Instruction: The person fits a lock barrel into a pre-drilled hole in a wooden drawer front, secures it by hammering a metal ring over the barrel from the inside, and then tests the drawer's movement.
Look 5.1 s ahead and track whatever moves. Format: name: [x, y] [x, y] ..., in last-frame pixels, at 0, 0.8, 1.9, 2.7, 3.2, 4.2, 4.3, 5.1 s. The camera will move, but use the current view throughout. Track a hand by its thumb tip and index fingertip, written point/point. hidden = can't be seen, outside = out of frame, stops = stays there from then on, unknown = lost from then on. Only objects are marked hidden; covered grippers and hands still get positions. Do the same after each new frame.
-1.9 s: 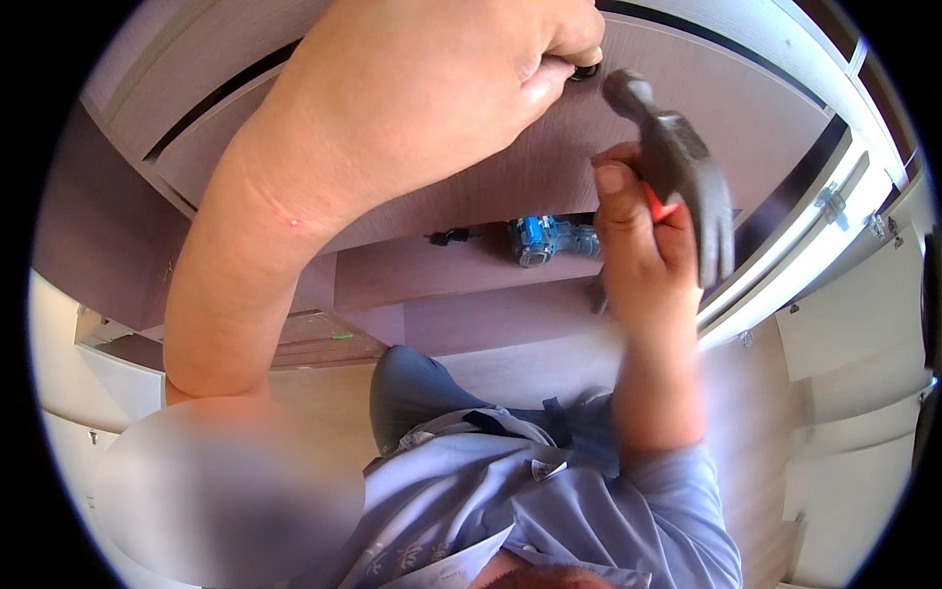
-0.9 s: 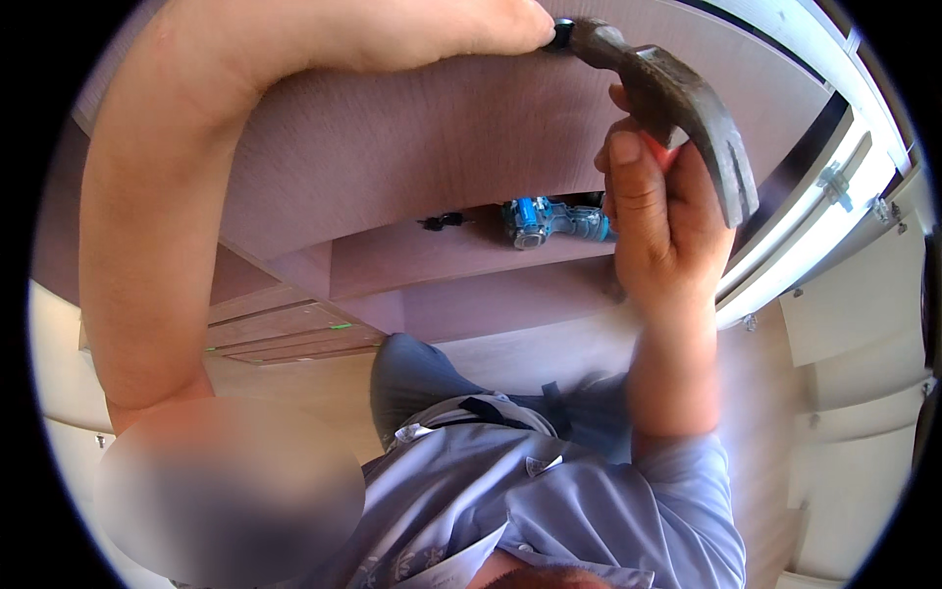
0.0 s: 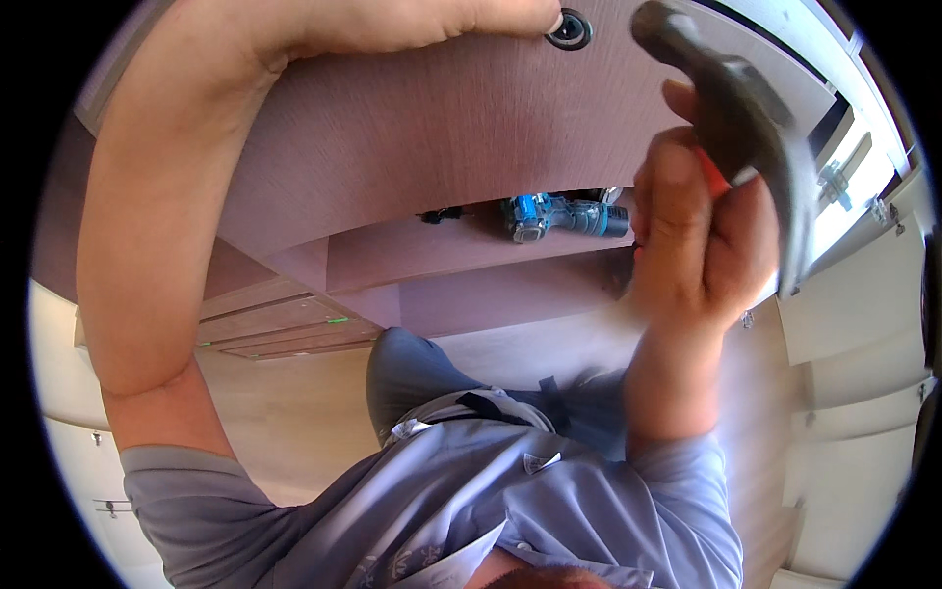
claw hammer with orange handle: [736, 118] [675, 113] [668, 101] [663, 81] [671, 105] [643, 119] [660, 116] [666, 97]
round metal lock ring: [568, 29] [570, 30] [552, 30] [549, 25] [575, 35] [557, 32] stops
left hand: [571, 45]/[565, 11] [579, 62]/outside [566, 64]/outside [547, 31]/outside [582, 59]/[570, 2] [593, 20]/[569, 4] [583, 19]/outside [571, 50]/outside
right hand: [671, 154]/[679, 95] [612, 146]/[620, 122] [603, 135]/[611, 84] [619, 122]/[623, 67] [608, 138]/[618, 119] [595, 141]/[608, 90] [606, 138]/[621, 92] [613, 129]/[620, 97]

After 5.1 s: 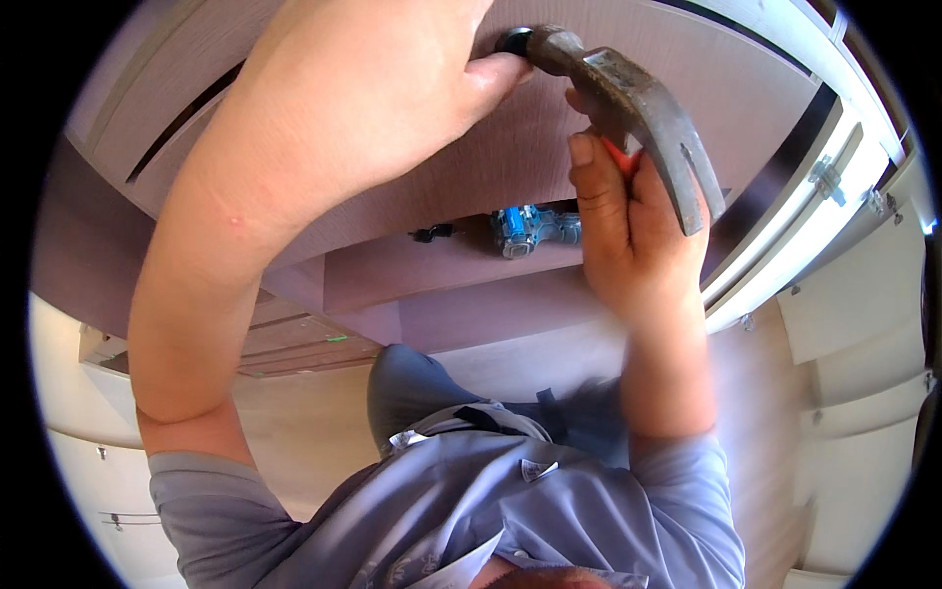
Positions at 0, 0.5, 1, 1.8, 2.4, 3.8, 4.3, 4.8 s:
claw hammer with orange handle: [630, 106] [625, 93] [602, 73] [705, 193] [605, 124] [522, 171] [639, 146] [634, 132]
round metal lock ring: [515, 43] hidden hidden [488, 35] [505, 40] [519, 51] [528, 53] [518, 54]
left hand: [528, 67]/[517, 1] [529, 57]/outside [516, 58]/outside [501, 68]/outside [497, 56]/[511, 3] [568, 58]/[526, 40] [557, 58]/[532, 39] [542, 53]/[517, 30]
right hand: [578, 144]/[582, 111] [574, 144]/[573, 108] [579, 124]/[573, 62] [647, 221]/[665, 171] [556, 159]/[567, 113] [538, 203]/[539, 135] [574, 173]/[584, 152] [572, 158]/[580, 115]

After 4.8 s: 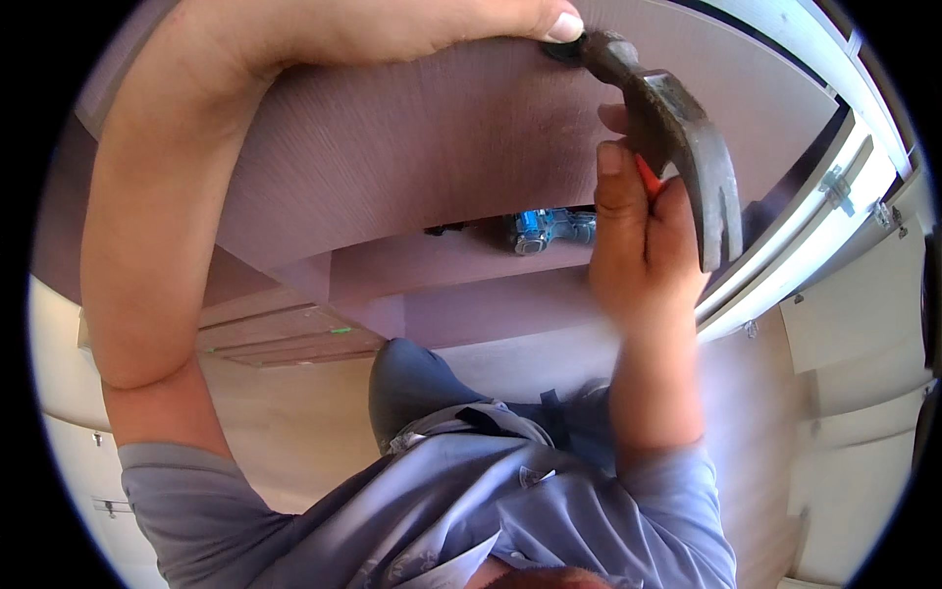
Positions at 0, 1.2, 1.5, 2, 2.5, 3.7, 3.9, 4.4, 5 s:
claw hammer with orange handle: [670, 133] [676, 361] [704, 375] [622, 175] [610, 143] [638, 121] [726, 159] [639, 106] [742, 176]
left hand: [591, 46]/[564, 22] [606, 53]/[555, 8] [600, 56]/[573, 9] [594, 28]/[564, 19] [590, 30]/[561, 25] [561, 63]/[542, 8] [564, 54]/[528, 6] [570, 53]/[534, 3] [583, 56]/[551, 23]
right hand: [608, 154]/[617, 112] [663, 385]/[621, 362] [640, 387]/[609, 344] [573, 270]/[571, 248] [580, 240]/[575, 217] [594, 235]/[579, 216] [647, 270]/[596, 256] [620, 239]/[590, 238] [664, 277]/[604, 267]

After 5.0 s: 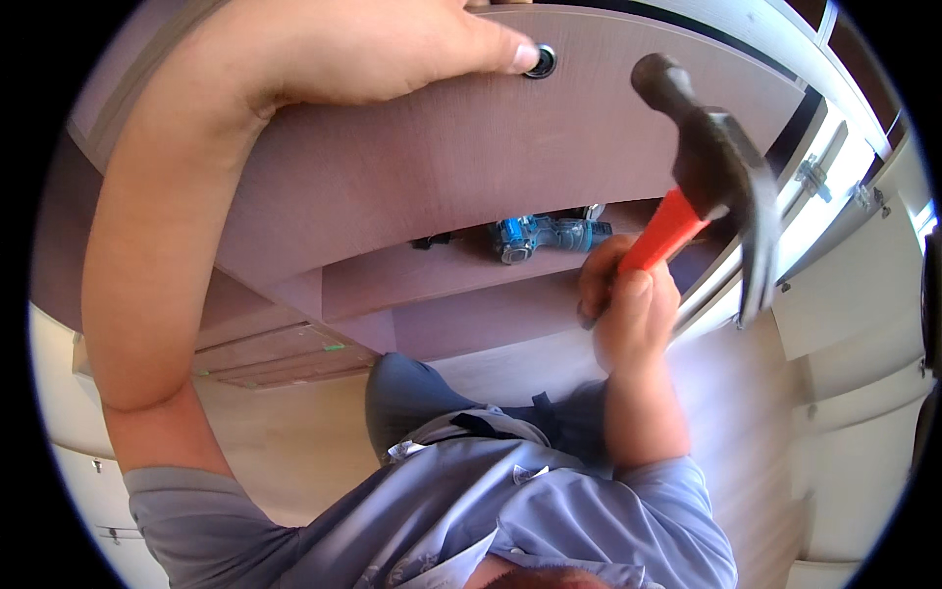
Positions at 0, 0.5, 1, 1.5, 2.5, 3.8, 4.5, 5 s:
claw hammer with orange handle: [711, 174] [622, 127] [662, 193] [613, 210] [635, 174] [666, 121] [606, 137] [717, 204]
left hand: [554, 75]/[524, 43] [552, 54]/[511, 38] [587, 66]/[534, 45] [594, 50]/[531, 48] [557, 87]/[524, 44] [532, 76]/[487, 33] [519, 52]/[508, 20] [492, 54]/[493, 23]
right hand: [642, 274]/[586, 269] [614, 250]/[576, 248] [585, 282]/[578, 264] [571, 271]/[571, 248] [600, 266]/[589, 251] [636, 236]/[600, 238] [600, 250]/[576, 234] [652, 276]/[600, 283]

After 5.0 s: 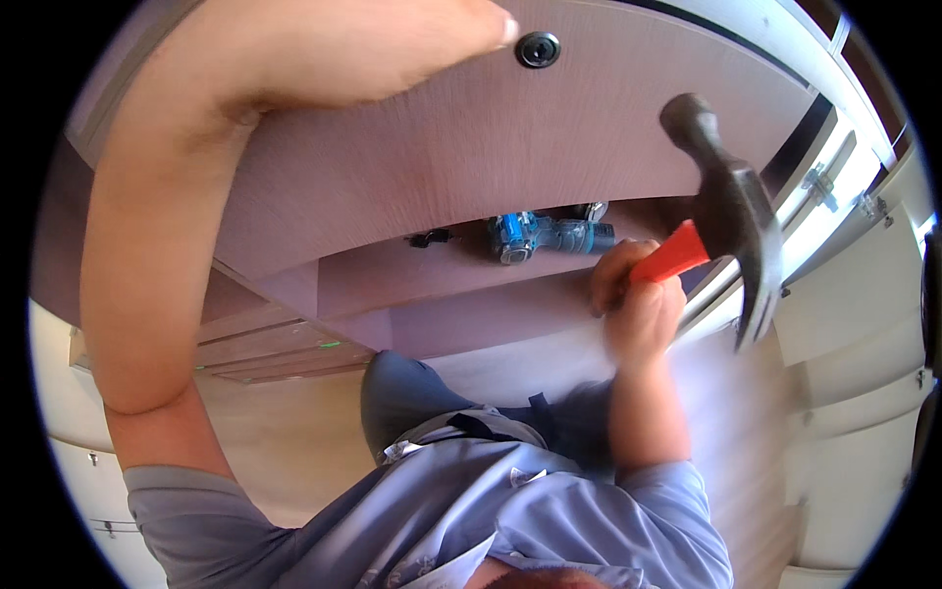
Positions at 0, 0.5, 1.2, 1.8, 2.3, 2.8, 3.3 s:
claw hammer with orange handle: [724, 214] [581, 193] [581, 170] [610, 104] [722, 166] [538, 150] [501, 290]
left hand: [497, 51]/[499, 19] [563, 45]/[532, 34] [557, 57]/[533, 34] [534, 82]/[522, 32] [546, 24]/[529, 35] [554, 13]/[524, 37] [546, 24]/[532, 30]
right hand: [656, 285]/[601, 289] [577, 267]/[575, 250] [581, 253]/[576, 241] [604, 229]/[579, 234] [654, 259]/[615, 255] [563, 239]/[578, 232] [548, 310]/[567, 269]

